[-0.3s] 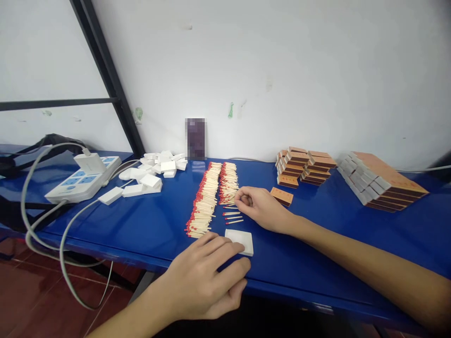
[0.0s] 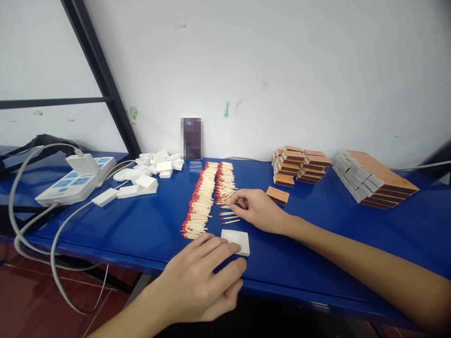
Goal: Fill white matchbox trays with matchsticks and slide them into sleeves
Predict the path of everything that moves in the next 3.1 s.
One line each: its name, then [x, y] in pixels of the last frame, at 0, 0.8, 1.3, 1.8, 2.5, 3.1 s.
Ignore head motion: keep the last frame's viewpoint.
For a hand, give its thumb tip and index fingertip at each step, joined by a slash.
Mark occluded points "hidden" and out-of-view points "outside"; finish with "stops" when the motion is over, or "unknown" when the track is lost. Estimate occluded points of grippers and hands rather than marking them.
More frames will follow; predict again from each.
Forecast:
right hand: [234, 207]/[233, 210] [234, 206]/[233, 210] [229, 203]/[225, 205] [231, 208]/[231, 214] [236, 202]/[235, 205] [239, 202]/[240, 205]

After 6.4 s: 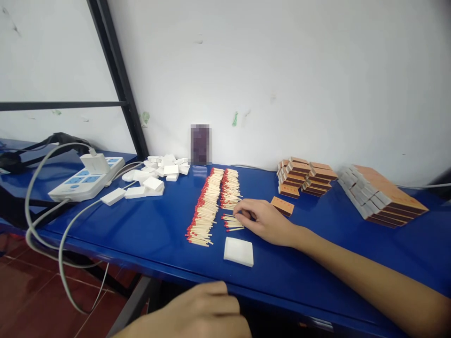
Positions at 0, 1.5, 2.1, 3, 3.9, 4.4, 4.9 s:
white matchbox tray: [239, 252] [239, 252] [239, 252] [235, 244] [236, 243] [233, 241] [231, 241]
small bunch of red-tipped matchsticks: [233, 223] [233, 224] [236, 224] [238, 240] [236, 244] [234, 242] [232, 244]
right hand: [238, 216]/[236, 221] [234, 227]/[231, 226] [236, 228]/[238, 229] [240, 245]/[242, 246] [245, 244]/[242, 243] [246, 244]/[244, 248] [240, 252]/[243, 247]

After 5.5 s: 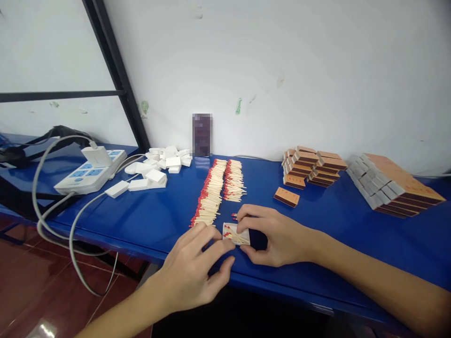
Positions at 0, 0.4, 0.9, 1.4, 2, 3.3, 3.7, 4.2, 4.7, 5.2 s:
small bunch of red-tipped matchsticks: [237, 237] [237, 236] [238, 238] [238, 241] [238, 243] [239, 246] [240, 246] [241, 243] [240, 248] [238, 249]
left hand: [226, 254]/[234, 250] [223, 250]/[226, 257] [229, 248]/[239, 237] [230, 247]/[238, 234] [233, 248]/[241, 240] [227, 254]/[235, 245] [230, 254]/[226, 256] [227, 252]/[239, 247] [231, 253]/[234, 252] [229, 252]/[236, 241]
right hand: [245, 247]/[240, 240] [246, 244]/[239, 239] [246, 245]/[240, 241] [247, 246]/[238, 235] [243, 233]/[246, 242] [250, 219]/[252, 222] [250, 217]/[252, 220] [250, 217]/[251, 219] [249, 216]/[251, 219] [254, 213]/[256, 216]

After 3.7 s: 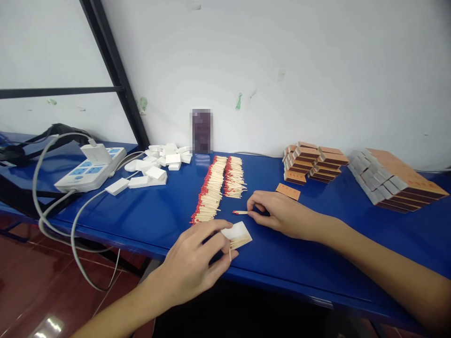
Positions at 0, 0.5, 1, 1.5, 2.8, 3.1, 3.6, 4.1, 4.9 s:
few red-tipped matchsticks: [240, 212] [240, 212] [240, 212] [243, 208] [240, 212] [240, 212] [239, 216] [240, 216] [237, 234]
left hand: [231, 250]/[226, 252] [227, 248]/[239, 243] [232, 249]/[234, 247] [230, 248]/[236, 236] [231, 251]/[239, 241] [231, 249]/[239, 232] [230, 251]/[239, 231] [230, 251]/[238, 226] [231, 249]/[238, 222]
right hand: [250, 213]/[252, 216] [250, 213]/[251, 215] [249, 212]/[251, 215] [254, 209]/[257, 212] [250, 212]/[251, 216] [247, 214]/[248, 214] [250, 215]/[252, 220] [249, 214]/[248, 214] [250, 234]/[251, 237]

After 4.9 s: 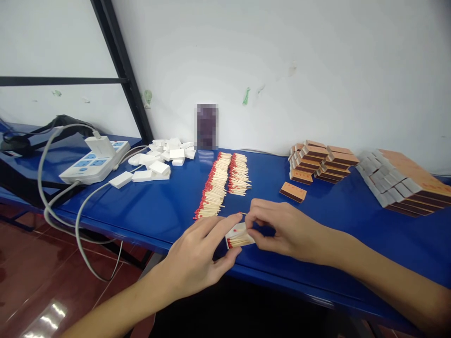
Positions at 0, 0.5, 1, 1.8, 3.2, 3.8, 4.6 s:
white matchbox tray: [240, 236] [242, 237] [240, 235] [244, 243] stops
small bunch of red-tipped matchsticks: [240, 241] [242, 241] [238, 240] [244, 249] stops
left hand: [235, 246]/[243, 219] [235, 247]/[240, 235] [234, 246]/[244, 228] [236, 253]/[244, 243] [237, 256]/[243, 246] stops
right hand: [254, 232]/[255, 235] [256, 213]/[258, 216] [250, 235]/[249, 238] [242, 196]/[240, 195] [240, 197]/[241, 201] [240, 198]/[242, 202] [239, 193]/[241, 199]

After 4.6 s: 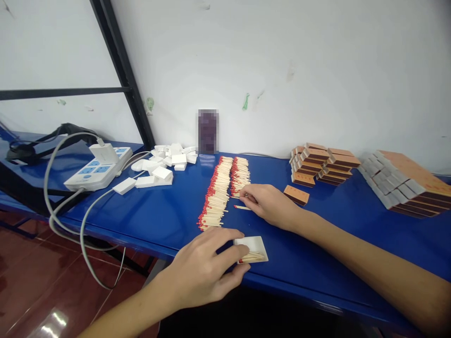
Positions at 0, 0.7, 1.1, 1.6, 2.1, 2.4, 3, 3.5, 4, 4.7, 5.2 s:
right hand: [242, 197]/[244, 203] [247, 198]/[246, 202] [250, 201]/[251, 208] [246, 196]/[245, 201] [249, 199]/[250, 204] [250, 200]/[252, 207] [251, 193]/[249, 196] [247, 196]/[248, 201] [251, 193]/[252, 196] [249, 190]/[246, 191] [250, 189]/[250, 192]

